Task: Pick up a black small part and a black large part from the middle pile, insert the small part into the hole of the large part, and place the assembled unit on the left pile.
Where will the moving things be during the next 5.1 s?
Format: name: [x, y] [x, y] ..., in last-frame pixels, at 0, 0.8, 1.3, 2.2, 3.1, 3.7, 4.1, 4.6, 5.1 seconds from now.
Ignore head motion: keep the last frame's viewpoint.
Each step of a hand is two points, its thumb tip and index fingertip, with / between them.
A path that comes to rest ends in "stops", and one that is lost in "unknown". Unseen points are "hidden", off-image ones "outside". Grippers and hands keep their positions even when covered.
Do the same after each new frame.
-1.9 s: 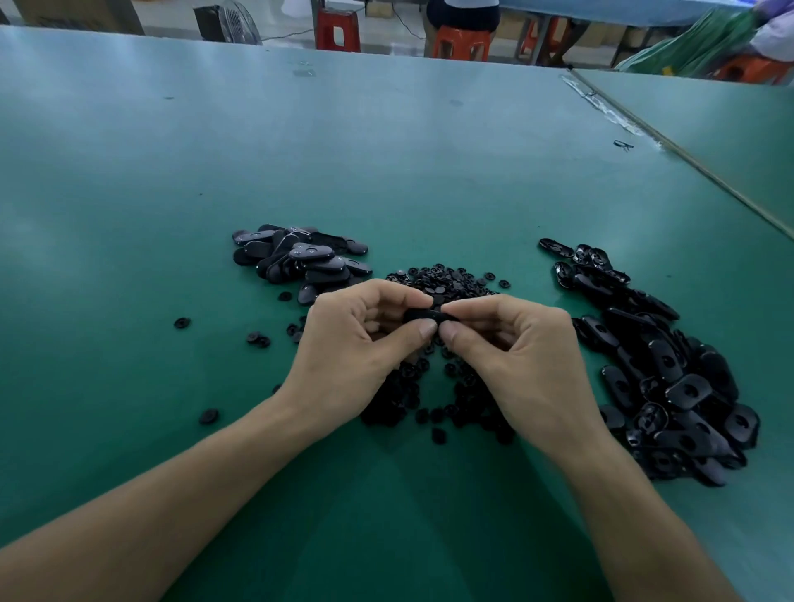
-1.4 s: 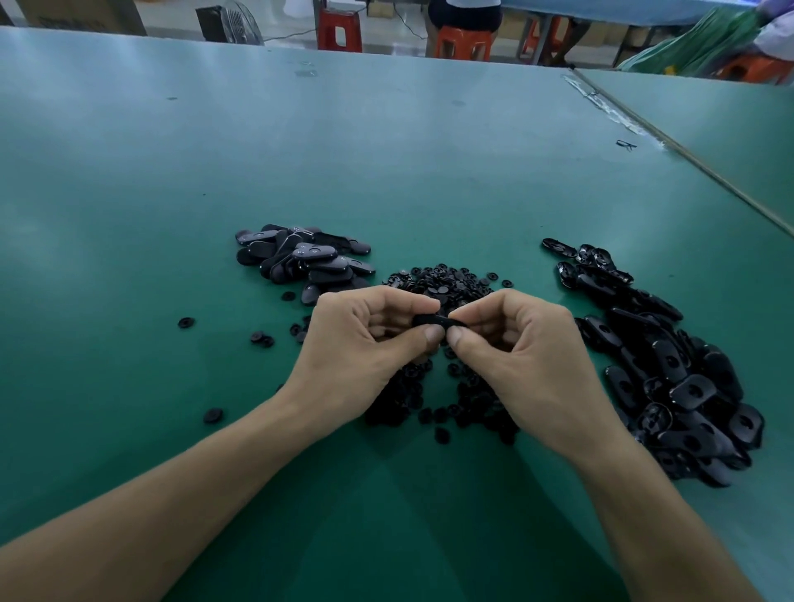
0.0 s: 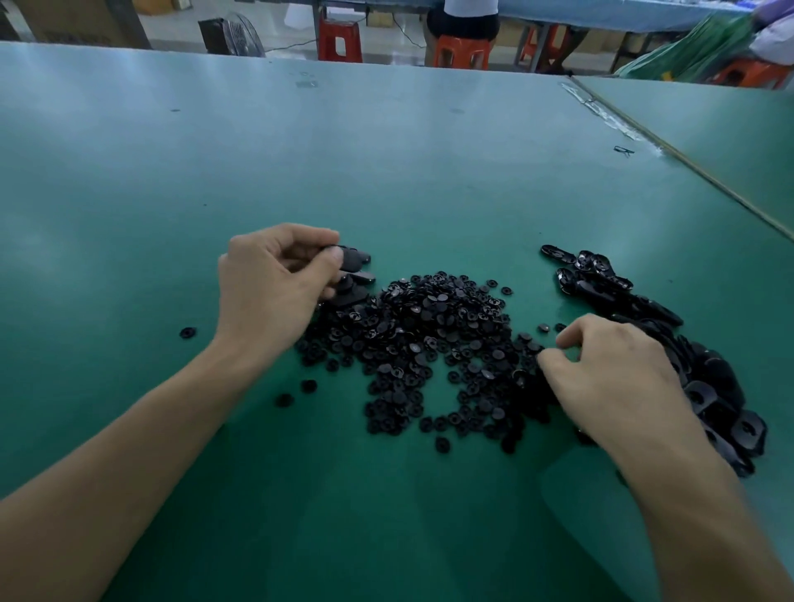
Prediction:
black oval plastic shell: [349, 258] [319, 265] stops
black oval plastic shell: hidden [492, 314] [441, 325] [430, 315] [436, 328] [433, 324] stops
left hand: [338, 249]/[340, 239] [425, 298]/[424, 313] [421, 317]/[425, 312] [412, 319]/[417, 308] [420, 331]/[426, 319] [425, 333]/[428, 317] [429, 338]/[432, 323] [432, 343]/[436, 323] [427, 334]/[435, 315]
right hand: [549, 349]/[556, 347] [474, 317]/[478, 314] [446, 337]/[445, 309] [444, 352]/[446, 349] [465, 322]/[448, 308] [446, 326]/[442, 317] [437, 336]/[436, 328] [438, 341]/[437, 340] [436, 335]/[435, 329]

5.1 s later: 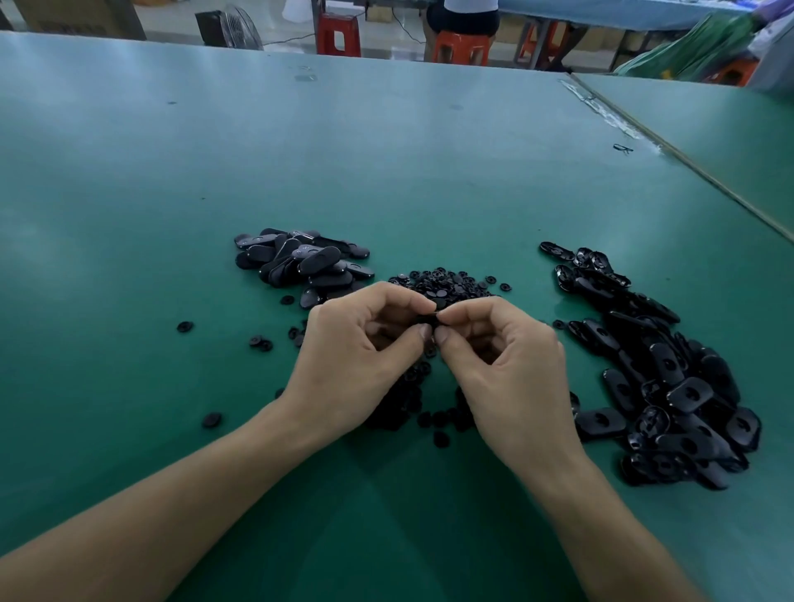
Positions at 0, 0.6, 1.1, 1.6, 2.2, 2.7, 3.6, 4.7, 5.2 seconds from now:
black oval plastic shell: [428, 320] [420, 319] [429, 322] [417, 320] [431, 321] [434, 327] [335, 266] [327, 274] [327, 274]
black oval plastic shell: hidden hidden hidden hidden hidden hidden hidden [450, 323] [426, 321]
left hand: [426, 329]/[434, 310] [426, 329]/[430, 309] [430, 334]/[435, 314] [424, 329]/[428, 309] [432, 334]/[436, 306] [437, 342]/[438, 313] [335, 252]/[328, 244] [432, 320]/[431, 316] [417, 317]/[423, 302]
right hand: [435, 330]/[434, 324] [427, 328]/[425, 317] [436, 332]/[440, 330] [428, 336]/[418, 315] [438, 337]/[437, 320] [442, 336]/[445, 335] [591, 348]/[575, 316] [436, 340]/[438, 297] [449, 341]/[459, 315]

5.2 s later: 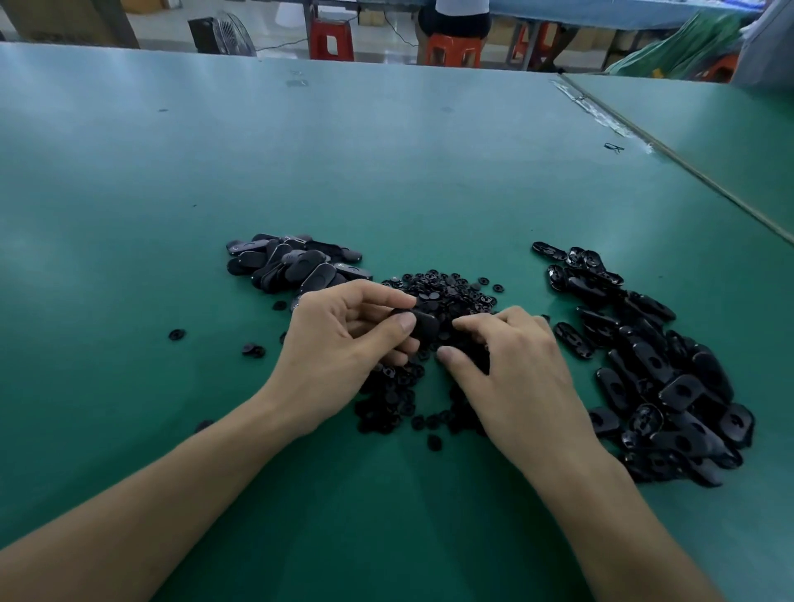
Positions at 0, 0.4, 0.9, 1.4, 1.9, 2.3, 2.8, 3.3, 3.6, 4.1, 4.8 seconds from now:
left hand: [409, 321]/[414, 306] [402, 318]/[412, 309] [408, 324]/[415, 312] [406, 320]/[410, 308] [408, 324]/[413, 311] [408, 325]/[412, 313] [417, 336]/[421, 320] [422, 345]/[429, 324] [423, 348]/[433, 323] [415, 329]/[420, 313] [423, 336]/[428, 308]
right hand: [442, 343]/[451, 317] [453, 337]/[448, 330] [443, 339]/[447, 332] [447, 320]/[447, 313] [446, 321]/[438, 296] [442, 323]/[434, 314] [427, 338]/[424, 334] [435, 337]/[453, 348] [434, 335]/[466, 348] [425, 338]/[426, 332] [432, 333]/[428, 326]

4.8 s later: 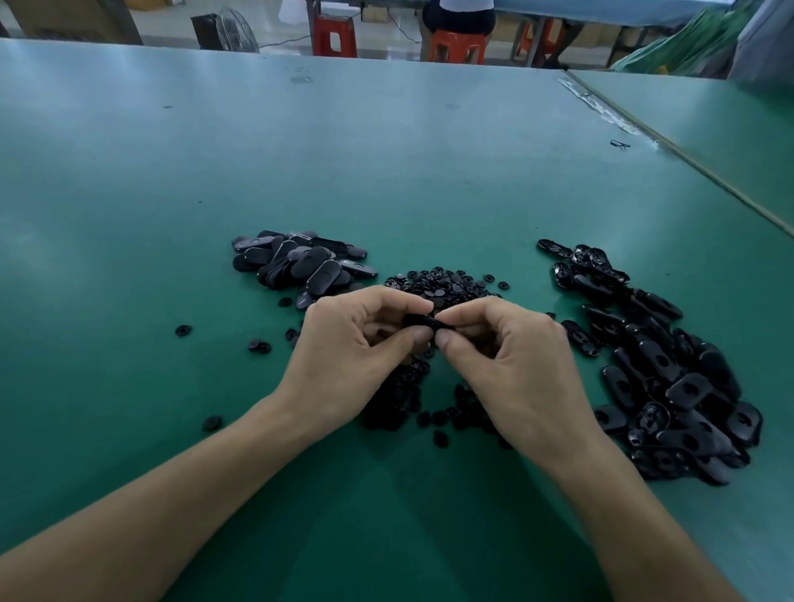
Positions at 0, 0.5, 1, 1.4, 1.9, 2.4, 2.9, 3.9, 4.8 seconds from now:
black oval plastic shell: [427, 321] [426, 328] [356, 264] [319, 261] [311, 264] stops
black oval plastic shell: [579, 338] [579, 338] [568, 329] [561, 324] [452, 317] [434, 322] [415, 306] [422, 304] [425, 328]
left hand: [427, 335]/[433, 307] [426, 338]/[429, 317] [351, 253]/[352, 245] [315, 250]/[305, 249] [442, 312]/[438, 311] [424, 325]/[429, 302] [430, 321]/[425, 291] [412, 317]/[415, 301] [429, 339]/[440, 314]
right hand: [436, 333]/[433, 325] [436, 337]/[431, 329] [579, 346]/[572, 330] [586, 325]/[568, 301] [455, 326]/[442, 300] [448, 323]/[446, 314] [440, 329]/[436, 321] [452, 324]/[441, 309] [434, 336]/[432, 334]

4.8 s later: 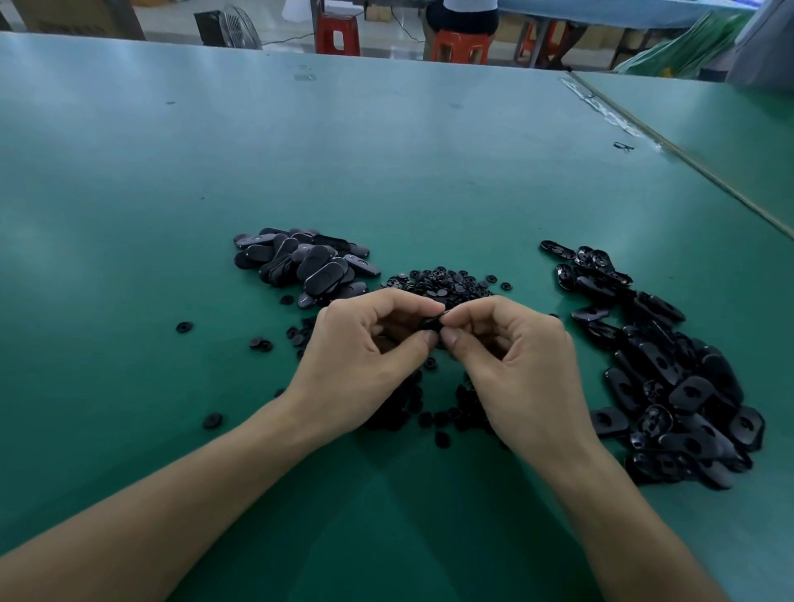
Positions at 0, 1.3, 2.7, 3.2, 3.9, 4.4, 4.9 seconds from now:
black oval plastic shell: [432, 323] [429, 320] [415, 300] [324, 255] [319, 264] stops
black oval plastic shell: hidden hidden hidden hidden [460, 319] [441, 316] [431, 303]
left hand: [434, 335]/[445, 310] [437, 334]/[438, 306] [410, 300]/[418, 289] [315, 241]/[319, 239] [435, 306]/[443, 309] [429, 313]/[431, 302] [412, 298]/[417, 287]
right hand: [439, 333]/[438, 329] [443, 333]/[442, 321] [542, 308]/[541, 274] [575, 324]/[555, 306] [453, 325]/[446, 301] [451, 319]/[449, 310] [454, 322]/[451, 314]

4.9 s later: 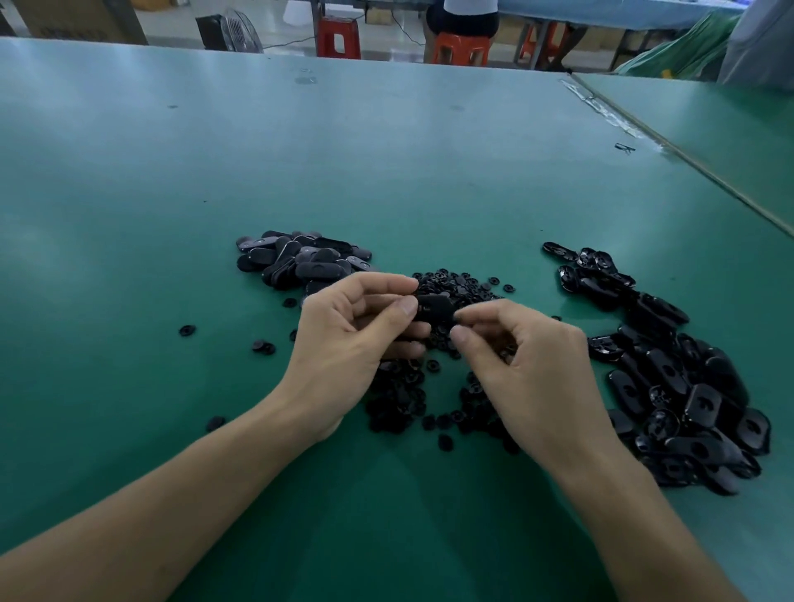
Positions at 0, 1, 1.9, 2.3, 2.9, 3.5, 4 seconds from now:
black oval plastic shell: [432, 309] [433, 318] [436, 324] [427, 325] [431, 327] [432, 327] [430, 333]
left hand: [412, 304]/[418, 294] [421, 325]/[418, 315] [434, 339]/[432, 323] [431, 339]/[434, 318] [437, 338]/[434, 314] [437, 339]/[435, 318] [433, 342]/[430, 326]
right hand: [454, 328]/[452, 320] [473, 318]/[459, 309] [442, 334]/[445, 332] [432, 336]/[428, 325] [443, 335]/[434, 313] [445, 337]/[444, 331] [441, 341]/[440, 331]

